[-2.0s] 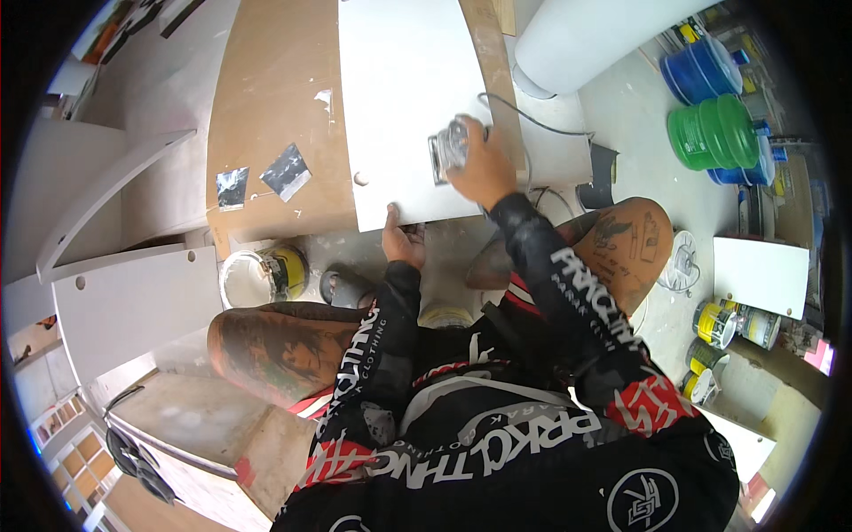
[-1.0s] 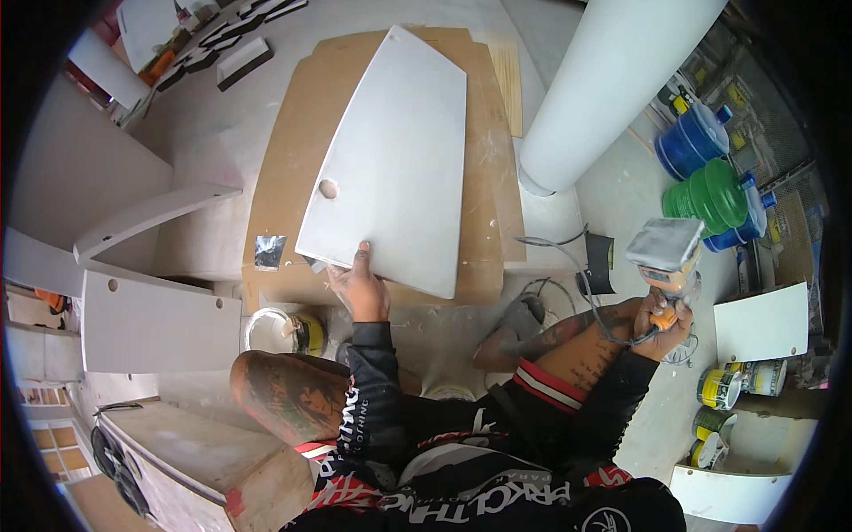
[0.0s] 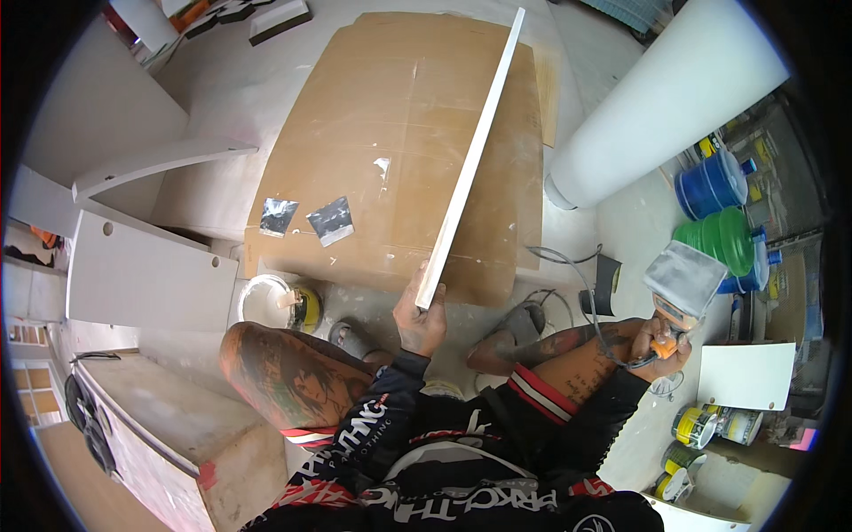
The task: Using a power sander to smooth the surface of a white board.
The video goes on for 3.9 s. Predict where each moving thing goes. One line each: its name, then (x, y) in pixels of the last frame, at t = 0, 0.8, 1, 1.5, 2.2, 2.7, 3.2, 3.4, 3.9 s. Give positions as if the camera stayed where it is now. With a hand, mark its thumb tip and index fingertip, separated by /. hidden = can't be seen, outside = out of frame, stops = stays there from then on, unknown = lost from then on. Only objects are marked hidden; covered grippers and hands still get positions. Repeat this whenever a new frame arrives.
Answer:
white rectangular board: (475, 157) (485, 158) (497, 176) (433, 159) (450, 186) (468, 199) (462, 200) (461, 201) (462, 212)
corded grey and orange power sander: (680, 293) (651, 268) (641, 264) (648, 270) (708, 290) (773, 251) (528, 251) (506, 265) (492, 196)
left hand: (438, 290)/(426, 268) (422, 286)/(436, 269) (435, 286)/(447, 267) (416, 276)/(423, 256) (438, 287)/(444, 273) (483, 305)/(485, 298) (466, 308)/(460, 311) (463, 311)/(459, 313) (452, 307)/(460, 312)
right hand: (680, 344)/(687, 312) (665, 317)/(666, 278) (659, 312)/(658, 276) (662, 318)/(664, 281) (704, 345)/(711, 315) (792, 308)/(783, 286) (541, 266)/(558, 219) (517, 277)/(528, 234) (492, 196)/(509, 160)

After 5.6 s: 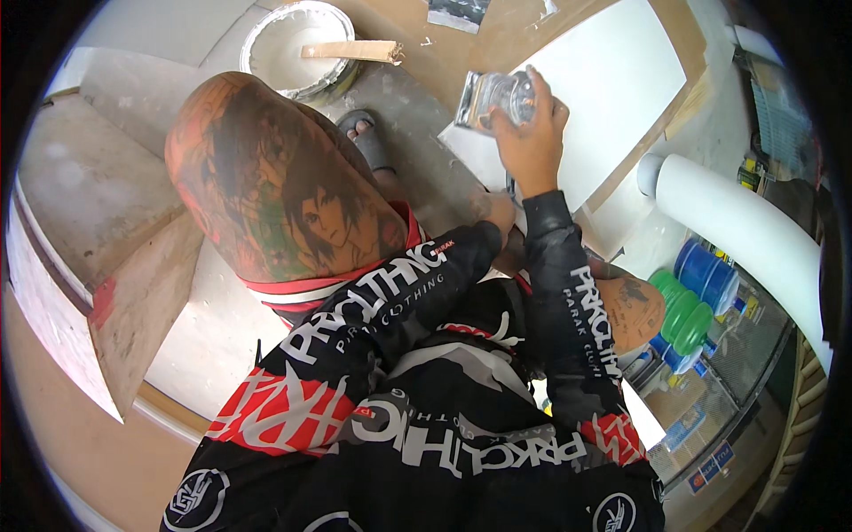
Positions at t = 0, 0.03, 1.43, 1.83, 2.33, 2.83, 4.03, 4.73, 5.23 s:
white rectangular board: (586, 106) (586, 108) (574, 107) (576, 111) (576, 113) (567, 115) (573, 118) (578, 104) (574, 109)
corded grey and orange power sander: (495, 101) (497, 98) (549, 59) (489, 136) (507, 142) (543, 206) (508, 170) (568, 90) (539, 196)
left hand: (497, 219)/(496, 222) (497, 219)/(496, 222) (470, 166)/(480, 181) (427, 173)/(458, 166) (418, 167)/(457, 166) (420, 164)/(457, 164) (424, 162)/(457, 160) (436, 143)/(460, 154) (435, 138)/(453, 141)
right hand: (490, 117)/(524, 73) (491, 116)/(526, 73) (549, 57)/(587, 36) (481, 151)/(515, 105) (501, 153)/(536, 114) (535, 217)/(575, 192) (501, 185)/(542, 152) (559, 87)/(603, 69) (527, 207)/(571, 176)

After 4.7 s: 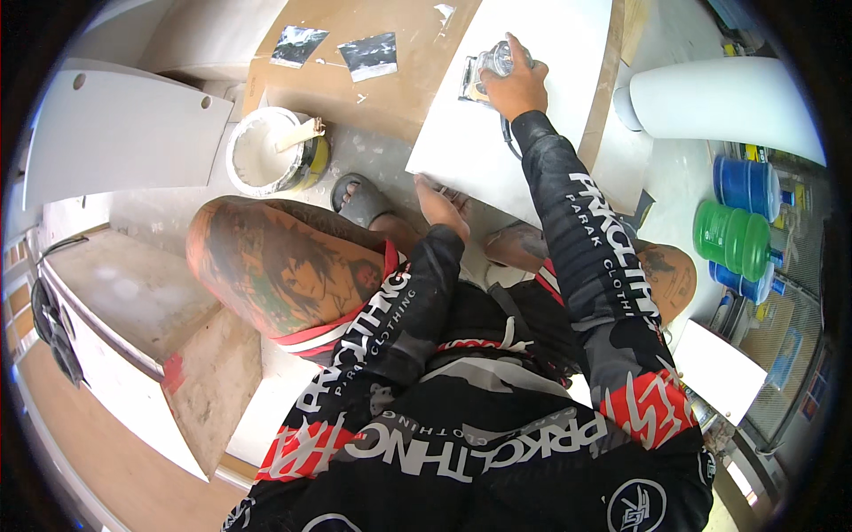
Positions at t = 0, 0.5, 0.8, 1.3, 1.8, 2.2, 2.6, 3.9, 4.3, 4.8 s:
white rectangular board: (516, 80) (517, 86) (511, 97) (512, 100) (511, 97) (512, 99) (513, 98) (508, 106) (512, 105) (513, 97)
corded grey and orange power sander: (491, 73) (509, 181) (557, 106) (534, 97) (533, 84) (520, 142) (565, 166) (549, 210) (496, 173) (538, 174)
left hand: (413, 177)/(443, 177) (408, 174)/(431, 169) (412, 173)/(432, 172) (416, 170)/(434, 172) (417, 170)/(436, 170) (414, 173)/(434, 167) (415, 169)/(436, 167) (417, 175)/(436, 165) (408, 179)/(441, 173) (439, 175)/(458, 179)
right hand: (481, 75)/(508, 36) (505, 197)/(527, 147) (551, 112)/(582, 79) (530, 100)/(556, 64) (528, 89)/(553, 60) (518, 156)/(542, 110) (562, 176)/(595, 142) (546, 224)/(575, 185) (488, 196)/(505, 147) (528, 189)/(559, 148)

